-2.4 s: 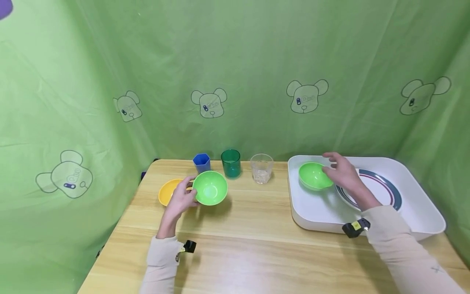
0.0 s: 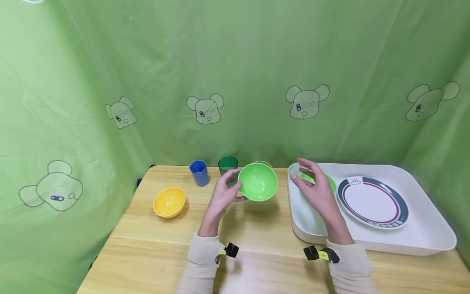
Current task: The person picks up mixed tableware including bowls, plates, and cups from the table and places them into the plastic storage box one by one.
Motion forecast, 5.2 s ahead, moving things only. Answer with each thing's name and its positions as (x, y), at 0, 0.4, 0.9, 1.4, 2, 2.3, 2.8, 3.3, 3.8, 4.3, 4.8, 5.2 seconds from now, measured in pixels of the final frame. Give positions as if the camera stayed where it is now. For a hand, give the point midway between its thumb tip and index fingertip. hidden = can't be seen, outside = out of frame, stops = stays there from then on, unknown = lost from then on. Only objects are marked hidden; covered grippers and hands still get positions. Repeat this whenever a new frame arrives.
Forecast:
green plastic bowl: (258, 182) (261, 180) (263, 180) (266, 179) (276, 182) (291, 176) (312, 169) (315, 171) (317, 174) (317, 178) (319, 181) (318, 184)
left hand: (254, 176) (256, 175) (259, 175) (262, 175) (267, 177) (264, 176) (258, 174) (244, 175) (228, 176) (210, 177) (196, 178) (188, 180)
right hand: (305, 166) (297, 169) (293, 174) (293, 176) (305, 176) (320, 170) (341, 163) (343, 164) (344, 167) (344, 170) (344, 173) (345, 176)

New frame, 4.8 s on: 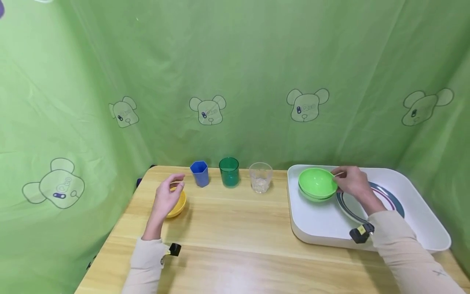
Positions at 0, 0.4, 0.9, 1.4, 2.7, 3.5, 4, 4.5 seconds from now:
yellow plastic bowl: (175, 204) (175, 204) (175, 204) (175, 204) (172, 202) (180, 196) (191, 190) (201, 189)
left hand: (197, 178) (189, 180) (180, 184) (176, 188) (173, 198) (182, 191) (191, 184) (200, 183)

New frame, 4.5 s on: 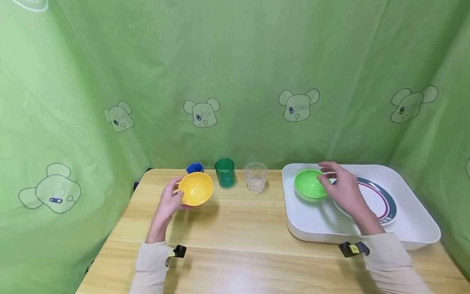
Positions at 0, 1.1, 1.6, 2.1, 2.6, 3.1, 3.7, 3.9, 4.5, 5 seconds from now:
yellow plastic bowl: (195, 189) (218, 187) (230, 186) (240, 184) (252, 182) (262, 182) (268, 182) (268, 182) (271, 182) (287, 174)
left hand: (197, 184) (220, 180) (231, 180) (241, 177) (252, 175) (262, 174) (268, 173) (268, 173) (267, 175) (259, 177)
right hand: (329, 169) (311, 168) (305, 168) (298, 169) (291, 169) (287, 171) (290, 174) (291, 174) (295, 173) (313, 166)

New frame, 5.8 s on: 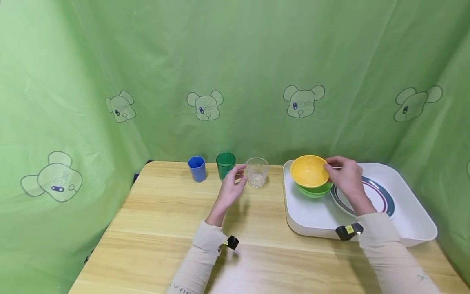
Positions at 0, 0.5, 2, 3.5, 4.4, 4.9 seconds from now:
clear plastic cup: (257, 172) (257, 172) (258, 170) (255, 177) (269, 176) (277, 176)
left hand: (257, 172) (260, 169) (261, 164) (260, 166) (272, 164) (281, 163)
right hand: (336, 163) (338, 166) (337, 171) (334, 163) (320, 160) (313, 161)

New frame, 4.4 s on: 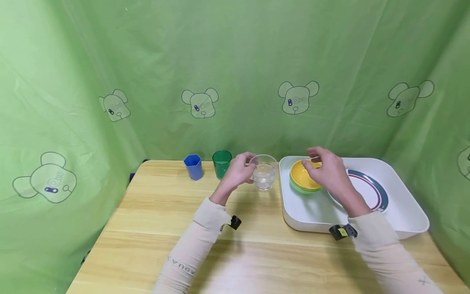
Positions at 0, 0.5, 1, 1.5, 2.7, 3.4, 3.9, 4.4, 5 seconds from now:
clear plastic cup: (263, 171) (272, 171) (286, 173) (295, 175) (305, 185) (308, 198) (310, 204) stops
left hand: (268, 161) (277, 159) (289, 162) (297, 163) (285, 161) (246, 155) (228, 151) (228, 152) (228, 155)
right hand: (315, 156) (308, 157) (307, 159) (314, 163) (325, 172) (327, 183) (326, 189) (327, 192) (328, 194)

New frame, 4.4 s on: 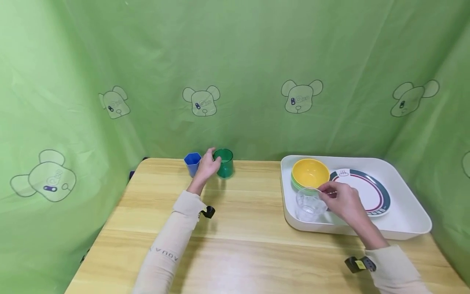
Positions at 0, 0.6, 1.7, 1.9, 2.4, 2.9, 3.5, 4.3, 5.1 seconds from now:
dark green translucent cup: (225, 163) (227, 163) (229, 167) (230, 168) (234, 171) (246, 175) (261, 179) (273, 183) (285, 182)
left hand: (229, 151) (229, 154) (231, 159) (231, 159) (237, 159) (248, 160) (263, 162) (274, 164) (285, 165)
right hand: (329, 193) (330, 194) (336, 188) (337, 188) (337, 184) (334, 179) (327, 173) (312, 167) (302, 166)

